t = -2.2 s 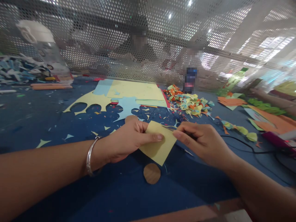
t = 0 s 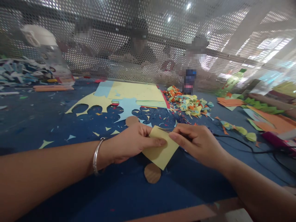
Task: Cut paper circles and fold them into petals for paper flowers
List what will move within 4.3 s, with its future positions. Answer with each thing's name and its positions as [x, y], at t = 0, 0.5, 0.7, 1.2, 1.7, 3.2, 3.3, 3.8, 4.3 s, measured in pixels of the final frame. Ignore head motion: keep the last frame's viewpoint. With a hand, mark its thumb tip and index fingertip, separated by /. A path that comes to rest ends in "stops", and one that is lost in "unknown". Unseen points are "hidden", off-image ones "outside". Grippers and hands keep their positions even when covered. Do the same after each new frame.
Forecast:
yellow paper square: [161, 149] [161, 151] [162, 153] [160, 154] [158, 150] [152, 155] [151, 157] [152, 149] [150, 139]
dark-handled scissors: [166, 129] [166, 131] [165, 131] [164, 131] [165, 129] [171, 130] [171, 133] [173, 127] [177, 111]
thin yellow paper strip: hidden hidden hidden hidden hidden [171, 138] [171, 139] [171, 127] hidden
left hand: [173, 145]/[171, 146] [175, 147]/[171, 150] [176, 146]/[171, 150] [175, 148]/[170, 152] [173, 144]/[169, 151] [159, 151]/[155, 157] [159, 153]/[154, 157] [159, 147]/[157, 147] [162, 127]/[155, 136]
right hand: [169, 134]/[176, 145] [168, 134]/[176, 146] [168, 135]/[176, 146] [167, 134]/[177, 146] [166, 130]/[175, 143] [165, 134]/[168, 136] [164, 136]/[165, 139] [163, 128]/[165, 138] [167, 114]/[167, 123]

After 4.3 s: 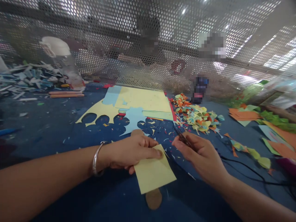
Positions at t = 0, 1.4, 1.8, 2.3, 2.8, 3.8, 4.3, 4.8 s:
yellow paper square: [154, 171] [136, 136] stops
dark-handled scissors: [184, 139] [179, 141] [179, 139] [174, 151] [171, 154] [164, 146] stops
thin yellow paper strip: hidden [167, 156] [164, 159] [156, 136] [160, 142] [165, 153] [166, 154] [167, 152]
left hand: [168, 157]/[160, 163] [171, 156]/[165, 134] [171, 161]/[165, 140] [162, 133]/[154, 129] [168, 141]/[158, 137] [174, 162]/[167, 159] [170, 160]/[166, 156] [171, 158]/[163, 147]
right hand: [173, 142]/[173, 149] [169, 144]/[170, 151] [171, 143]/[171, 148] [173, 154]/[169, 148] [170, 157]/[168, 147] [168, 151]/[168, 154] [168, 151]/[170, 148] [169, 150]/[171, 146]

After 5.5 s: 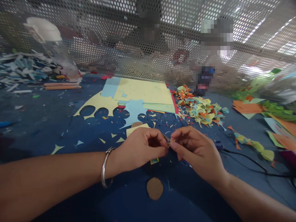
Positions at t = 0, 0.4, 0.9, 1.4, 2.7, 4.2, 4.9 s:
right hand: [171, 143]/[173, 140] [171, 141]/[173, 139] [171, 142]/[173, 139] [171, 140]/[172, 137] [168, 142]/[169, 144] [171, 142]/[172, 147] [170, 144]/[170, 149]

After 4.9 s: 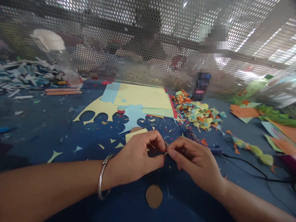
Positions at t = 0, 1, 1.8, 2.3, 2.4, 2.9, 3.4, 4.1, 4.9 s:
thin yellow paper strip: [166, 153] [167, 147] [156, 133] [156, 133] [156, 133] [156, 133] [155, 132] [156, 132] [158, 137]
thin blue stick tool: [186, 170] [186, 170] [186, 170] [186, 170] [186, 170] [186, 170] [186, 170] [183, 163] [177, 151]
left hand: [164, 158]/[163, 153] [169, 153]/[163, 146] [164, 137]/[154, 133] [161, 137]/[152, 134] [162, 137]/[151, 134] [161, 137]/[152, 134] [161, 136]/[153, 133] [160, 137]/[154, 133] [162, 142]/[157, 138]
right hand: [168, 150]/[169, 155] [176, 144]/[175, 148] [194, 138]/[192, 139] [210, 150]/[202, 145] [212, 152]/[202, 144] [211, 153]/[200, 143] [195, 159]/[190, 156] [187, 162]/[185, 165] [192, 155]/[190, 157]

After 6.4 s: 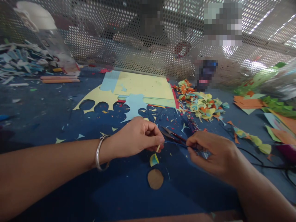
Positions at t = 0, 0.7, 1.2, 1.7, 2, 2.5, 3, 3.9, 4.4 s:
thin yellow paper strip: [158, 148] [159, 145] [159, 143] [159, 143] [161, 146] [160, 147] [158, 143] [162, 141] [159, 142]
left hand: [167, 142]/[162, 147] [167, 140]/[166, 141] [166, 138]/[165, 137] [165, 143]/[162, 139] [167, 147]/[166, 137] [166, 143]/[165, 136] [165, 141]/[163, 136] [164, 141]/[161, 133] [166, 138]/[164, 134]
right hand: [192, 148]/[190, 151] [191, 149]/[189, 152] [189, 148]/[185, 150] [187, 149]/[185, 152] [188, 150]/[187, 154] [188, 151]/[186, 155] [186, 150]/[185, 152] [187, 148]/[186, 150] [190, 146]/[187, 151]

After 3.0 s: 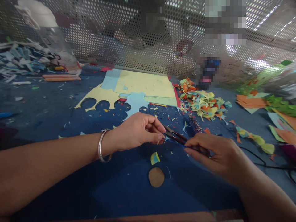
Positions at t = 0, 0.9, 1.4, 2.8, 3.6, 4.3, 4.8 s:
thin yellow paper strip: [160, 141] [163, 139] [160, 140] [162, 141] [157, 126] [162, 129] [168, 142]
thin blue stick tool: [178, 144] [179, 142] [179, 141] [177, 142] [179, 136] [181, 149] [183, 162]
left hand: [166, 140]/[164, 134] [165, 140]/[162, 132] [168, 137]/[165, 133] [164, 142]/[167, 125] [159, 125]/[157, 117] [164, 131]/[159, 118] [171, 147]/[160, 125]
right hand: [187, 149]/[186, 151] [189, 147]/[188, 149] [191, 145]/[189, 149] [188, 147]/[186, 150] [192, 142]/[190, 144] [182, 150]/[183, 154] [177, 148]/[172, 146]

